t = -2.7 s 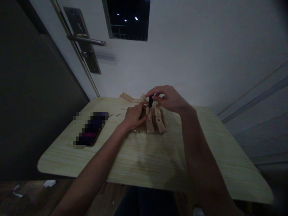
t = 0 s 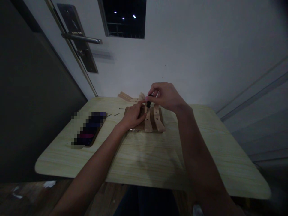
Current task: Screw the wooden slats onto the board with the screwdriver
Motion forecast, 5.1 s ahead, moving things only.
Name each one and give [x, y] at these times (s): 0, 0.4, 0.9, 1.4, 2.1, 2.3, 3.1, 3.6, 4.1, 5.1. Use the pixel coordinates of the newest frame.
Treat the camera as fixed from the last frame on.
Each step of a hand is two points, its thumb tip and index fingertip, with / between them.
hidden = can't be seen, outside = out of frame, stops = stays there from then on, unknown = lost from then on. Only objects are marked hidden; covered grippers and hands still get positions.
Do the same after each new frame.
right hand: [145, 98]/[149, 98] [149, 98]/[146, 98] [147, 98]/[151, 97] [152, 96]/[145, 95] [143, 99]/[152, 97] [148, 97]/[146, 96] [148, 98]/[147, 97] [148, 98]/[145, 95] [142, 98]/[149, 97] [146, 99]/[147, 97]

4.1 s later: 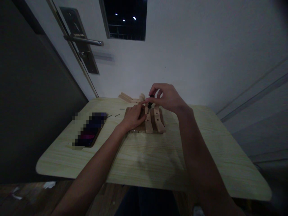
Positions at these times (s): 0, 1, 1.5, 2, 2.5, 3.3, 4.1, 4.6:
right hand: [143, 99]/[149, 98] [147, 100]/[148, 98] [150, 98]/[144, 98] [143, 99]/[147, 99] [148, 99]/[145, 98] [141, 102]/[150, 100] [146, 100]/[147, 97] [143, 101]/[146, 97]

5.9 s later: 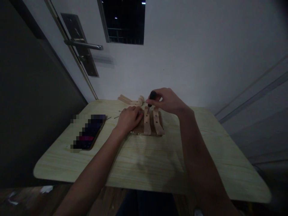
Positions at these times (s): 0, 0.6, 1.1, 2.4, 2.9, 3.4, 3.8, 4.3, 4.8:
black-handled screwdriver: [151, 102] [150, 101] [149, 107] [147, 101] [149, 112] [148, 113] [150, 111] stops
left hand: [141, 114]/[141, 112] [137, 113]/[139, 110] [134, 107]/[136, 108] [127, 125]/[135, 115] [132, 126]/[137, 117] [134, 125]/[136, 116] [136, 126]/[136, 116] stops
right hand: [145, 101]/[152, 104] [144, 99]/[151, 103] [145, 106]/[148, 107] [144, 99]/[147, 99] [149, 110]/[152, 109] [147, 112]/[150, 111] [151, 108]/[153, 108] [148, 107]/[148, 105] [147, 108]/[148, 99]

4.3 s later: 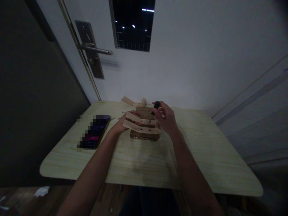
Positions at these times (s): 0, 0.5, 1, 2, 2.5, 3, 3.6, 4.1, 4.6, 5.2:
right hand: [153, 108]/[153, 106] [153, 110]/[153, 101] [152, 111]/[151, 103] [154, 110]/[152, 103] [154, 110]/[150, 103] [155, 110]/[150, 104] [152, 111]/[148, 103] [152, 111]/[150, 104] stops

